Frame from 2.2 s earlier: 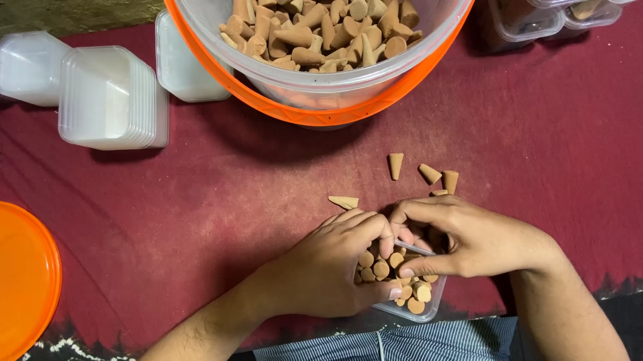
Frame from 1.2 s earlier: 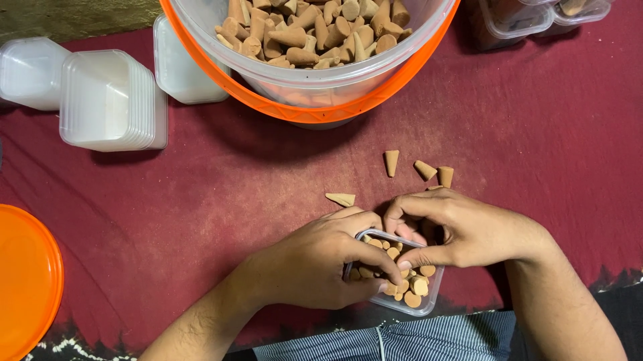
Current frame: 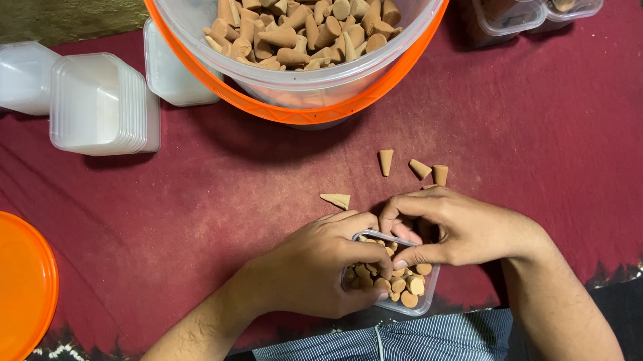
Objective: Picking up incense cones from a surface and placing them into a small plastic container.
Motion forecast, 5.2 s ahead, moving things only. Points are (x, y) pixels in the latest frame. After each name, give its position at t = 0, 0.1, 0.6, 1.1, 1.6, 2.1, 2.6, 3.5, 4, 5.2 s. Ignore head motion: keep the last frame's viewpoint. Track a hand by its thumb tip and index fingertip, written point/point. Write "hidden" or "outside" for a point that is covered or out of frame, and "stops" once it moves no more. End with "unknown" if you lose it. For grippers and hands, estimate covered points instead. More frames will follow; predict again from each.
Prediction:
small clear plastic container of cones: (392, 273) (391, 272) (394, 273) (392, 273) (391, 255) (384, 230) (390, 233) stops
left hand: (385, 292)/(385, 281) (384, 293)/(385, 283) (385, 292)/(381, 284) (388, 282)/(385, 272) (388, 262)/(363, 224) (380, 300)/(375, 184) (371, 270)/(389, 193) (366, 276)/(393, 195) (366, 274)/(394, 197) (392, 310)/(383, 184)
right hand: (393, 266)/(397, 242) (393, 268)/(397, 243) (393, 269)/(394, 241) (396, 266)/(396, 240) (403, 247)/(385, 212) (393, 221)/(383, 192) (389, 241)/(381, 226) (393, 239)/(383, 235) (393, 239)/(383, 235) (419, 203)/(405, 203)

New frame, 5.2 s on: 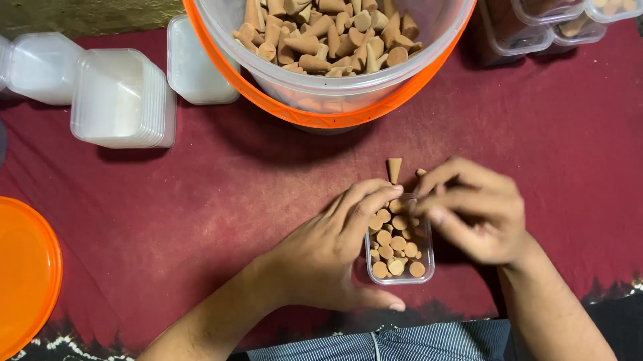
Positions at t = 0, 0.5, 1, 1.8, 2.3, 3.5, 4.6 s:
pale tan incense cone: hidden hidden (356, 204) (355, 203) (360, 188) (367, 186) (362, 185)
brown incense cone: (394, 169) (394, 169) (394, 169) (394, 169) (405, 174) (426, 161) (389, 155)
left hand: (399, 313)/(396, 189) (387, 236)/(389, 187) (384, 228)/(385, 188) (354, 218)/(368, 184) (349, 195)/(365, 172) (352, 201)/(375, 175) (356, 196)/(366, 171)
right hand: (430, 210)/(415, 209) (413, 181)/(413, 170) (408, 221)/(404, 182) (425, 174)/(415, 157) (416, 178)/(408, 161) (433, 168)/(433, 154) (443, 188)/(444, 188)

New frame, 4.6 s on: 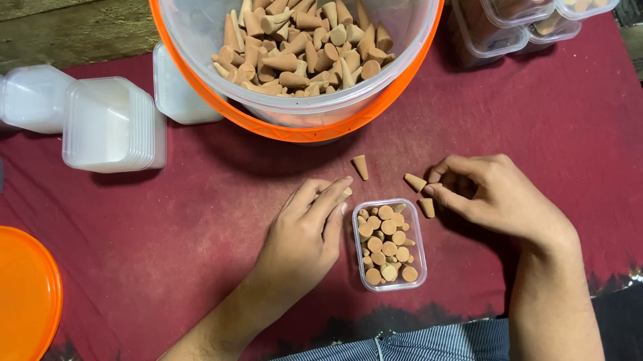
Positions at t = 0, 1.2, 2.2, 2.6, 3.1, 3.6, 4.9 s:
small tan incense cone: (430, 188) (413, 265) (443, 267) (430, 279) (416, 276) (421, 269) hidden
left hand: (341, 204)/(350, 180) (388, 267)/(395, 209) (401, 264)/(399, 198) (402, 263)/(393, 200) (388, 261)/(389, 200) (385, 254)/(396, 207) (383, 242)/(381, 204)
right hand: (429, 190)/(430, 190) (419, 279)/(411, 272) (439, 289)/(444, 275) (428, 297)/(429, 283) (417, 297)/(412, 282) (420, 287)/(422, 275) (419, 252)/(429, 237)

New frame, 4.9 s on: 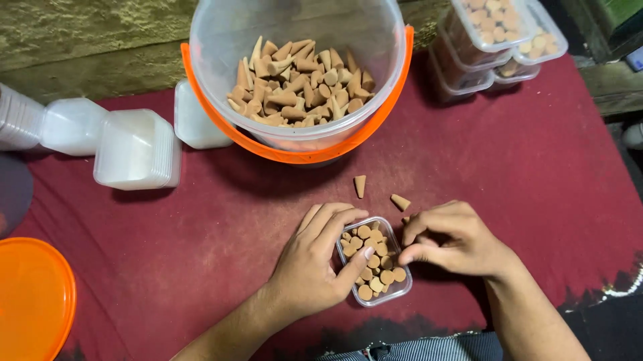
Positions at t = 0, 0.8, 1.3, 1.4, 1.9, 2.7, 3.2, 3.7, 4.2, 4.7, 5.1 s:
pale tan incense cone: hidden hidden hidden hidden hidden (335, 223) (332, 210) (343, 210) (352, 215) (367, 235) (376, 260)
left hand: (368, 250)/(366, 217) (382, 318)/(375, 230) (376, 293)/(375, 223) (375, 289)/(378, 224) (377, 283)/(377, 221) (340, 226)/(338, 209) (326, 216)/(338, 197) (333, 216)/(344, 197) (345, 225)/(356, 208) (363, 247)/(363, 227) (372, 263)/(362, 245)
right hand: (400, 260)/(410, 248) (394, 284)/(380, 274) (388, 295)/(382, 279) (390, 298)/(386, 284) (397, 286)/(390, 284) (405, 230)/(409, 215) (416, 228)/(415, 219) (415, 226)/(415, 211) (416, 228)/(412, 210) (421, 247)/(418, 235) (373, 273)/(379, 260)

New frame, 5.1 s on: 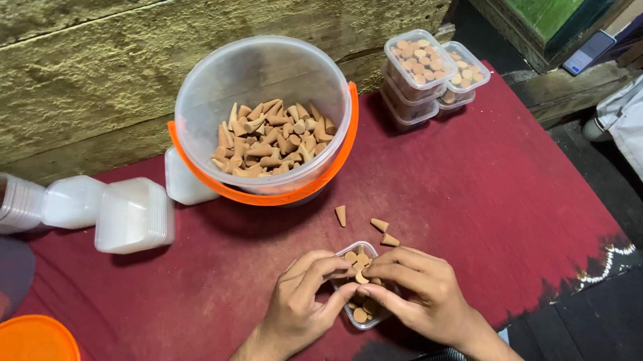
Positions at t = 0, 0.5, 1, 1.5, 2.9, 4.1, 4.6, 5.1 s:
pale tan incense cone: (362, 278) (406, 287) (391, 297) hidden hidden hidden hidden hidden
left hand: (359, 281)/(348, 266) (378, 299)/(359, 247) (376, 296)/(356, 239) (361, 300)/(346, 236) (353, 295)/(341, 231) (335, 267)/(342, 255) (329, 259)/(338, 249) (330, 261)/(337, 245)
right hand: (361, 291)/(365, 277) (412, 297)/(414, 285) (394, 312)/(394, 299) (383, 315)/(391, 304) (384, 296)/(378, 292) (363, 268)/(356, 260) (355, 291)/(357, 283) (351, 299)/(360, 307)

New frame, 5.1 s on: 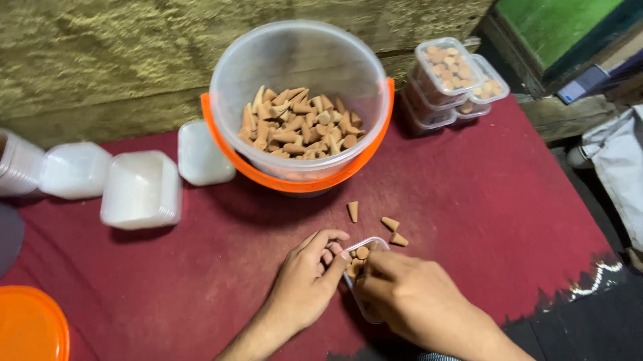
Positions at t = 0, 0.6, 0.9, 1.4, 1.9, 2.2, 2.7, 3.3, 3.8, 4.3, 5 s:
brown incense cone: (353, 211) (353, 211) (353, 211) (353, 211) (353, 211) (353, 208) (342, 215) (382, 248) (385, 247) hidden hidden
brown incense cone: (390, 224) (391, 222) (393, 228) (390, 226) (386, 234) (386, 236) (387, 234) stops
left hand: (343, 256)/(350, 241) (354, 254)/(357, 243) (350, 254)/(351, 245) (343, 237)/(348, 239) (336, 236)/(355, 212) (350, 252)/(364, 211) (348, 235)/(350, 220) (392, 263)/(382, 250) (395, 265)/(390, 254) (378, 255)/(376, 240) (376, 255)/(375, 243)
right hand: (362, 295)/(370, 304) (393, 233)/(395, 220) (391, 240)/(386, 221) (395, 245)/(388, 233) (394, 245)/(393, 241) (394, 247)/(389, 237) (395, 245)/(391, 233) stops

